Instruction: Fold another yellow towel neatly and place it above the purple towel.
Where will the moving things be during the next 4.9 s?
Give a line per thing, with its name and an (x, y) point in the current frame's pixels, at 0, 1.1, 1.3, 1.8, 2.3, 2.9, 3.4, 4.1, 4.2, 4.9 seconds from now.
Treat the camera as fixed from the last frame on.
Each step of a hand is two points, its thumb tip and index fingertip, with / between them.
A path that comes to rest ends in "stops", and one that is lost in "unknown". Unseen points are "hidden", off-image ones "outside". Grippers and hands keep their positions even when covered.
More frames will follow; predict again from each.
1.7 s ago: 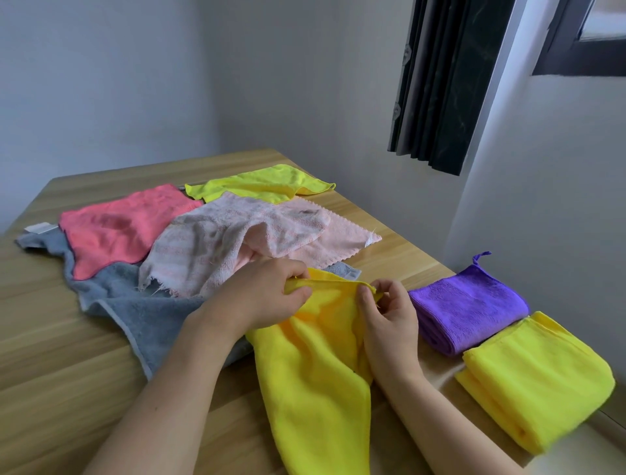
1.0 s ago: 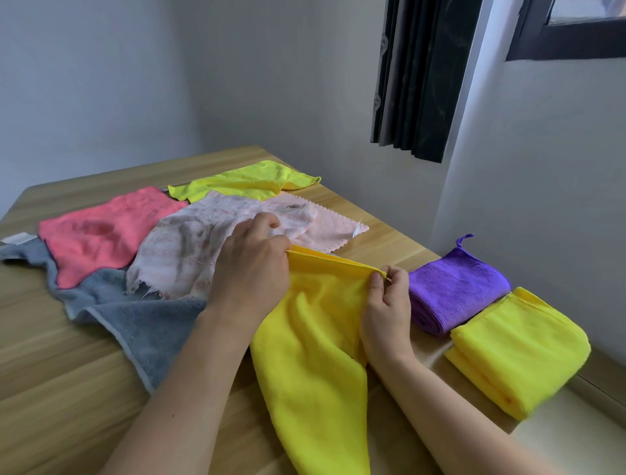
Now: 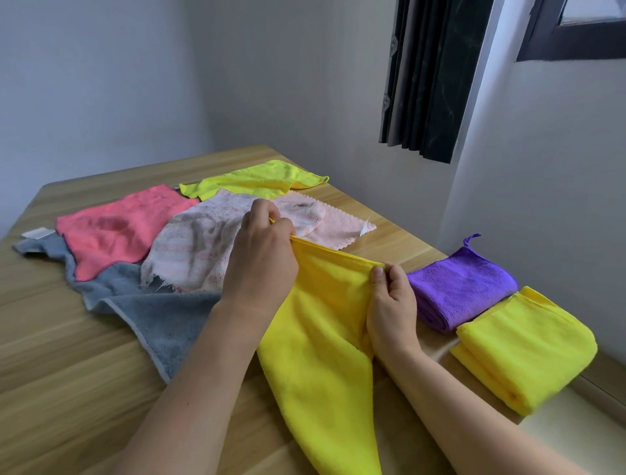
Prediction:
yellow towel: (321, 348) (389, 279) (361, 230) (348, 422) (325, 393) (325, 397) (320, 390) (361, 390) (373, 380) (378, 392)
left hand: (275, 241)/(286, 236) (212, 45)/(229, 55) (188, 33)/(209, 48) (279, 423)/(288, 407) (241, 359)/(245, 362) (255, 338)/(248, 352) (265, 316)/(254, 304) (346, 371)/(344, 346) (361, 408)/(360, 384) (377, 460)/(364, 407)
right hand: (377, 265)/(367, 271) (452, 57)/(455, 50) (454, 55)/(424, 34) (400, 323)/(390, 322) (369, 301)/(355, 307) (344, 344)/(335, 318) (345, 341)/(344, 327) (367, 340)/(371, 349) (374, 345)/(374, 350) (354, 346)/(365, 309)

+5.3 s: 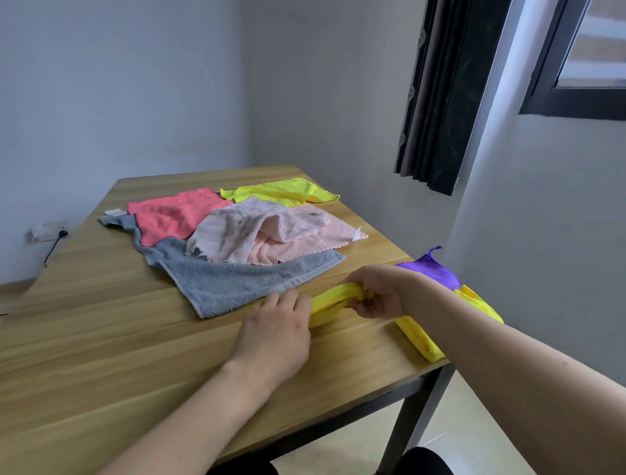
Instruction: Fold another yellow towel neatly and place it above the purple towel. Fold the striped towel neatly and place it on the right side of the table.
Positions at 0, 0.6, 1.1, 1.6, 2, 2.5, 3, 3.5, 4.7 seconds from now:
yellow towel: (329, 302) (336, 255) (386, 220) (389, 258) stops
pink and white striped towel: (246, 227) (246, 227) (246, 227) (246, 227) (246, 227) (246, 227) (248, 217) (250, 220) (279, 189)
left hand: (292, 338)/(297, 319) (324, 238)/(326, 237) (350, 206)/(351, 207) (361, 243)/(356, 245) (328, 233)/(329, 236) (244, 251)/(243, 253) (219, 227)/(217, 234) (215, 198)/(217, 199) (238, 189)/(229, 194)
right hand: (343, 287)/(342, 291) (351, 230)/(346, 233) (399, 196)/(398, 205) (402, 246)/(408, 253) (385, 219)/(389, 210) (292, 245)/(291, 229) (264, 234)/(257, 226) (227, 242)/(236, 235) (298, 150)/(294, 157)

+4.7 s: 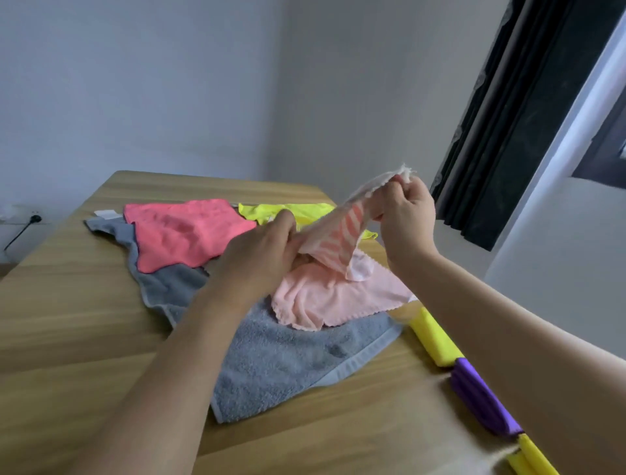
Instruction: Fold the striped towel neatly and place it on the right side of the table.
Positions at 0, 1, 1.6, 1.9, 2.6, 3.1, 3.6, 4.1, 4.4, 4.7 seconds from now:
pink and white striped towel: (337, 230) (381, 230) (470, 204) (584, 239) outside outside outside outside outside outside
left hand: (301, 229)/(286, 234) outside unknown
right hand: (392, 190)/(388, 199) (620, 31)/outside outside outside outside unknown

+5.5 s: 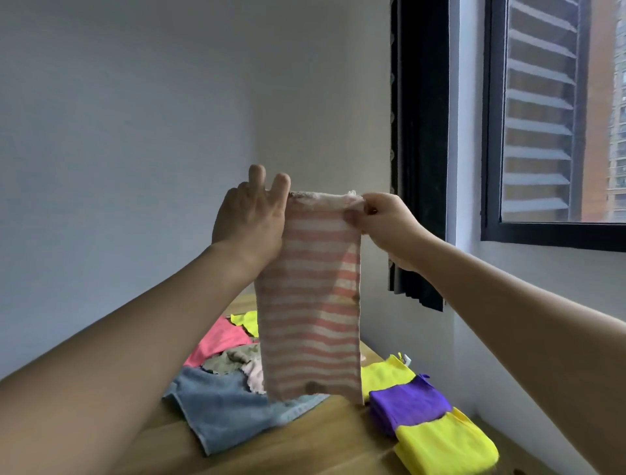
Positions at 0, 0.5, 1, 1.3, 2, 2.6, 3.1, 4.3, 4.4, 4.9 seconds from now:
pink and white striped towel: (311, 297) (355, 320) (411, 343) (349, 334) (297, 278) (318, 456) (308, 463) (318, 445) (319, 446) (318, 435)
left hand: (270, 214)/(277, 178) (260, 188)/(267, 174) (348, 285)/(345, 288) (317, 252)/(327, 255) (265, 221)/(281, 213) outside (262, 405)/(263, 411) (301, 375)/(291, 383) (300, 377)/(294, 382) (302, 366)/(298, 367)
right hand: (346, 211)/(354, 220) (376, 179)/(379, 179) (370, 214)/(353, 219) (372, 224)/(373, 224) (338, 212)/(346, 213) (381, 470)/(379, 470) (321, 432)/(334, 444) (344, 389)/(343, 392) (343, 386)/(343, 389) (332, 383)/(328, 382)

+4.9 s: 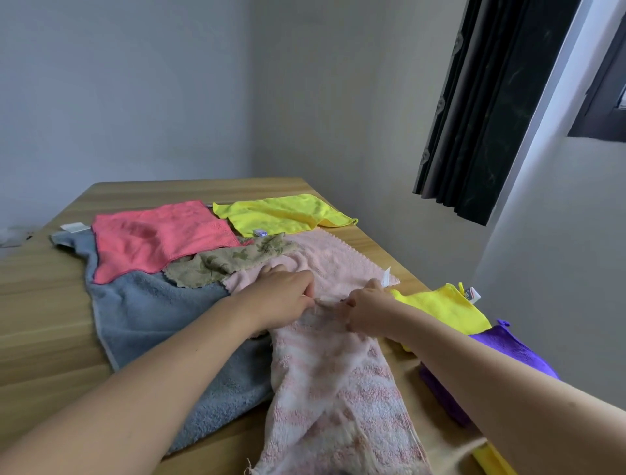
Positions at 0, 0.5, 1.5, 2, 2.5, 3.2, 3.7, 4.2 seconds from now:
pink and white striped towel: (335, 392) (342, 372) hidden hidden hidden hidden hidden hidden
left hand: (316, 293)/(310, 293) (320, 230)/(295, 247) unknown
right hand: (358, 317)/(350, 312) (385, 235)/(373, 243) unknown

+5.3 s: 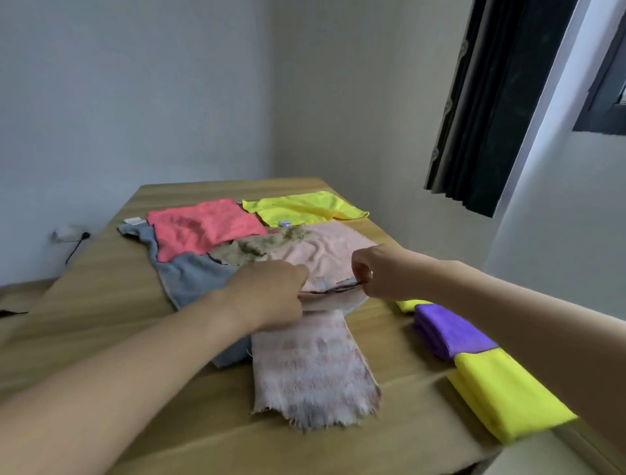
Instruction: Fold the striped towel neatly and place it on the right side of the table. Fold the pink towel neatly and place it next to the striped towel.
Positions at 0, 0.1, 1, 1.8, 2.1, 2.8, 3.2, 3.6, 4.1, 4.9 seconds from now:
pink and white striped towel: (311, 353) (318, 352) (302, 356) (341, 402) (348, 415) (342, 376) (342, 364) (414, 404) (400, 421) (400, 405)
left hand: (289, 292)/(293, 286) (288, 335)/(293, 331) (277, 415)/(284, 386) outside/(309, 461) outside/(312, 471) (306, 343)/(298, 347) (297, 327)/(294, 332) (357, 366)/(364, 353) (375, 389)/(364, 373) (307, 342)/(305, 318)
right hand: (370, 281)/(362, 280) (373, 313)/(365, 312) (353, 424)/(340, 380) (418, 434)/(401, 409) (413, 441)/(415, 436) (375, 362)/(385, 360) (368, 340)/(357, 329) (414, 370)/(411, 359) (417, 401)/(392, 359) (367, 325)/(353, 299)

